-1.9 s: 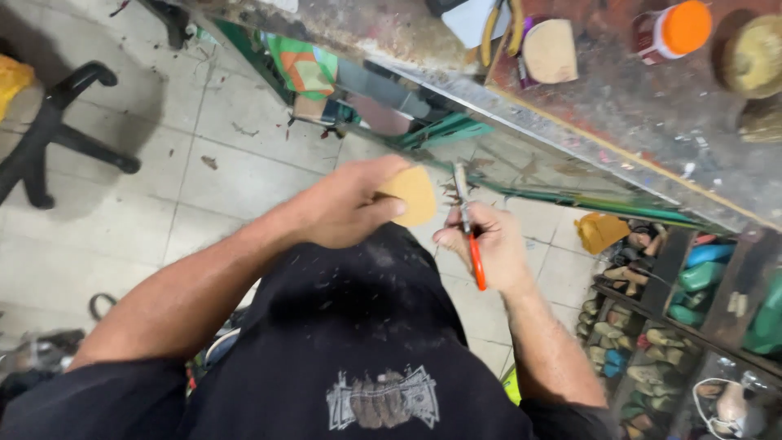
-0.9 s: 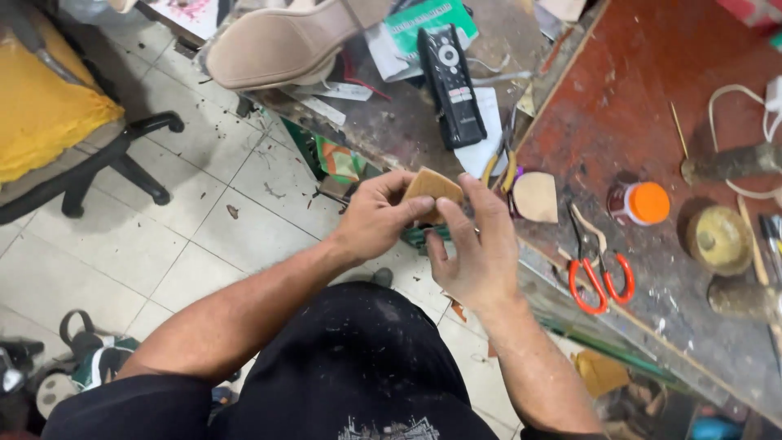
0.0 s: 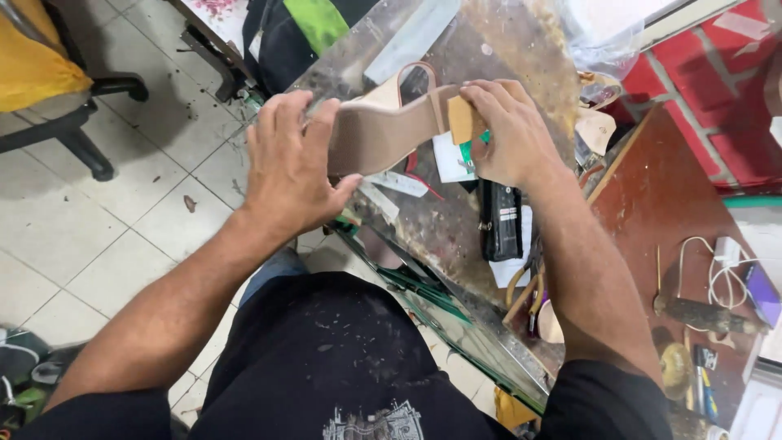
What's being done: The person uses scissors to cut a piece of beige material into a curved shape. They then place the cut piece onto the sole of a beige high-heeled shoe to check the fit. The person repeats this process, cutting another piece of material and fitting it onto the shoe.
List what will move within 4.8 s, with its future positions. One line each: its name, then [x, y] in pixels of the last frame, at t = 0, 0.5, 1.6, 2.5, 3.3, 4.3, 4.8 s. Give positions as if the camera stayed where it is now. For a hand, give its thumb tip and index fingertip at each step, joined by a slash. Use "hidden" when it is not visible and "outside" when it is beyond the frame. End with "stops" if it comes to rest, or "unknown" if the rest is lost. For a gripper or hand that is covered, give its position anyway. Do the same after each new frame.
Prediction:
beige and tan heel piece: [461, 119] [450, 112] [702, 241] [694, 241] [682, 255] [671, 267] [669, 269]
beige slingback shoe: [373, 130] [376, 128] [603, 234] [600, 229] [571, 214] [558, 217] [557, 218]
left hand: [360, 186]/[331, 97] [344, 160]/[330, 109] [471, 288]/[498, 267] [498, 246]/[542, 241] [459, 189]/[508, 180] [429, 193]/[467, 173] [433, 199]/[464, 176]
right hand: [485, 144]/[466, 90] [466, 136]/[452, 89] [632, 235]/[758, 252] [635, 225]/[746, 246] [609, 221]/[722, 255] [612, 254]/[730, 276] [610, 257]/[731, 277]

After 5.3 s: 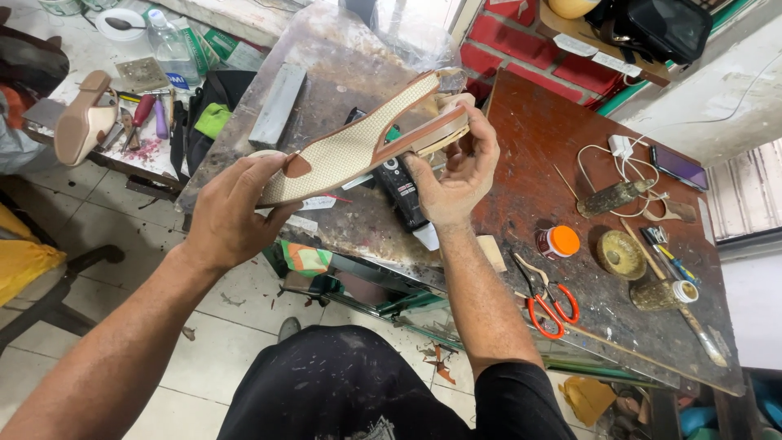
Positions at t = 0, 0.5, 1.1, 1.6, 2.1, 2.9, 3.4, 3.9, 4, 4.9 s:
beige and tan heel piece: [442, 141] [437, 135] [427, 137] [425, 134] [394, 135] [398, 111] [406, 118] [407, 129] [406, 131] [387, 161]
beige slingback shoe: [352, 149] [352, 154] [349, 166] [351, 157] [317, 108] [319, 77] [327, 87] [326, 101] [324, 102] [292, 162]
left hand: [294, 195]/[283, 156] [299, 217]/[288, 167] [303, 233]/[291, 176] [286, 214]/[290, 180] [227, 116]/[183, 72] [241, 94]/[188, 44] [250, 108]/[200, 59] [250, 125]/[203, 77] [248, 128]/[201, 80] [248, 180]/[235, 181]
right hand: [408, 156]/[474, 124] [403, 154]/[472, 116] [402, 155]/[451, 123] [389, 150]/[451, 111] [364, 127]/[404, 113] [369, 105]/[413, 92] [379, 116]/[421, 99] [378, 126]/[424, 103] [376, 128]/[422, 98] [374, 158]/[398, 149]

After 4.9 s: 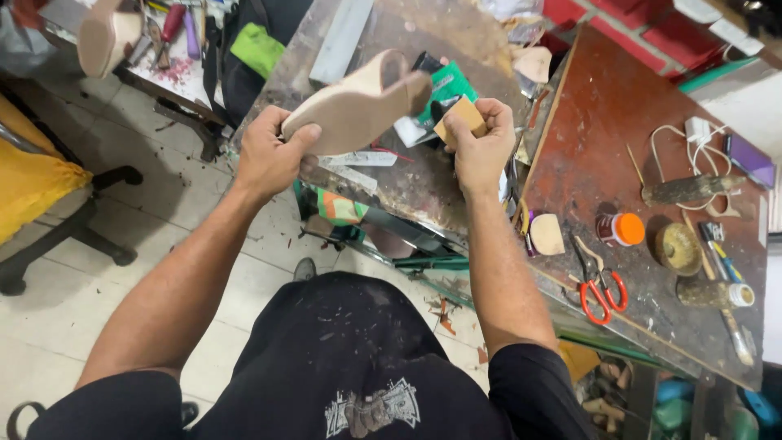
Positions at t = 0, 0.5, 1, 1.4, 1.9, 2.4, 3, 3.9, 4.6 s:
orange-handled scissors: [596, 280] [596, 280] [596, 280] [596, 280] [596, 280] [600, 289] [579, 379] [607, 317] [577, 325]
beige and tan heel piece: [461, 122] [442, 180] [452, 214] [484, 233] [443, 201] stops
beige slingback shoe: [354, 110] [351, 111] [355, 129] [355, 129] [355, 129] [355, 129] [355, 129] [355, 129] [386, 100]
left hand: [312, 128]/[296, 127] [312, 138]/[277, 96] [437, 206]/[440, 202] [473, 242]/[470, 216] [441, 234]/[428, 178] [580, 272]/[615, 266] [471, 314]/[453, 301] [546, 268]/[584, 227] [377, 101]/[364, 57]
right hand: [449, 118]/[477, 110] [434, 185]/[462, 163] [441, 214]/[458, 201] [494, 271]/[543, 237] [611, 302]/[615, 301] [611, 313]/[608, 306] [595, 392]/[582, 368] [589, 327]/[585, 298] [548, 329]/[550, 313]

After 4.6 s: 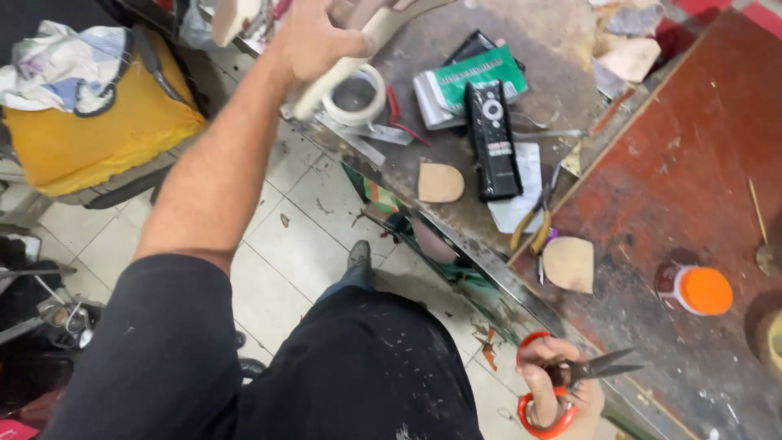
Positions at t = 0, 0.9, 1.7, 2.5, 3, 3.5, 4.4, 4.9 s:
orange-handled scissors: [567, 373] [468, 204] [496, 355] [507, 345] [520, 345] [565, 359] [601, 322] [511, 305]
beige and tan heel piece: [568, 264] [568, 264] [568, 264] [568, 264] [568, 264] [568, 264] [539, 268] [449, 281]
beige slingback shoe: [360, 43] [397, 118] [395, 87] stops
left hand: [365, 49]/[365, 4] [383, 102]/[410, 109] [368, 45]/[373, 25] [388, 48]/[392, 39] [439, 82]/[441, 61] [536, 299]/[554, 256] [526, 308]/[543, 246] [436, 312]/[444, 249]
right hand: [527, 363]/[538, 347] [416, 204]/[425, 183] [469, 345]/[490, 327] [482, 351]/[502, 320] [491, 347]/[503, 321] [524, 362]/[536, 337] [563, 306]/[585, 290] [473, 296]/[492, 280]

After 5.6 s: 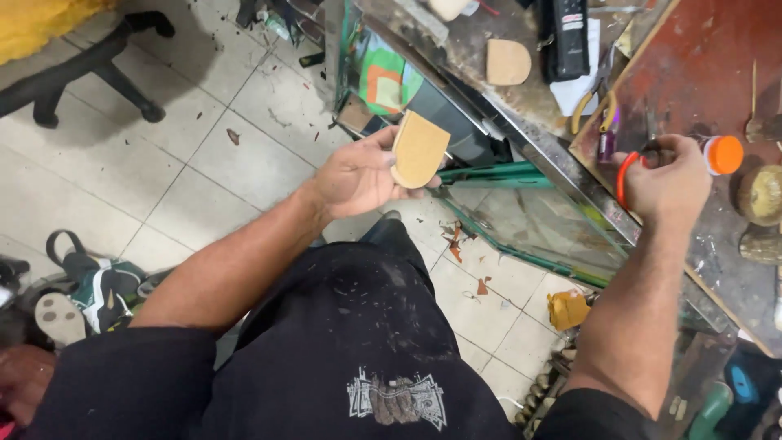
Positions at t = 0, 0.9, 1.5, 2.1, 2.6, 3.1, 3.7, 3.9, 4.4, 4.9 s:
orange-handled scissors: [644, 161] [506, 185] [507, 186] [482, 215] [482, 217] [478, 223] [489, 227] [490, 228] stops
beige and tan heel piece: [419, 149] [476, 184] [453, 167] [445, 134] [456, 152] [456, 160] [461, 178] [460, 182] [464, 190] [466, 199]
left hand: [396, 163]/[425, 134] [471, 203]/[483, 154] [463, 178]/[453, 149] [454, 136]/[445, 114] [471, 156]/[460, 130] [469, 167]/[459, 140] [467, 186]/[467, 156] [468, 191]/[468, 160] [468, 202]/[472, 170] [466, 213]/[475, 184]
right hand: [613, 156]/[653, 146] [492, 187]/[495, 167] [483, 189]/[488, 168] [471, 219]/[456, 202] [470, 219]/[457, 207] [461, 226]/[457, 213] [476, 220]/[465, 219] [469, 230]/[466, 222] [477, 232]/[474, 231] [475, 234]/[474, 231]

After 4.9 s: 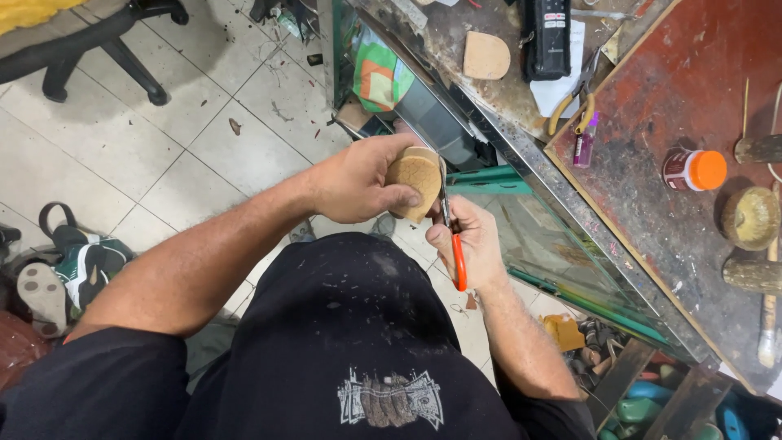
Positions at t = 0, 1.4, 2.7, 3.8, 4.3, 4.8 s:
orange-handled scissors: [450, 225] [452, 223] [462, 235] [462, 256] stops
beige and tan heel piece: [414, 182] [422, 164] [425, 184] [424, 210] [426, 221] [432, 228]
left hand: [416, 198]/[428, 170] [436, 178]/[437, 162] [423, 202]/[429, 183] [411, 223]/[413, 207] [412, 231]/[415, 216] [420, 237]/[423, 222]
right hand: [428, 223]/[432, 223] [436, 223]/[428, 211] [443, 241]/[436, 228] [437, 266]/[440, 251] stops

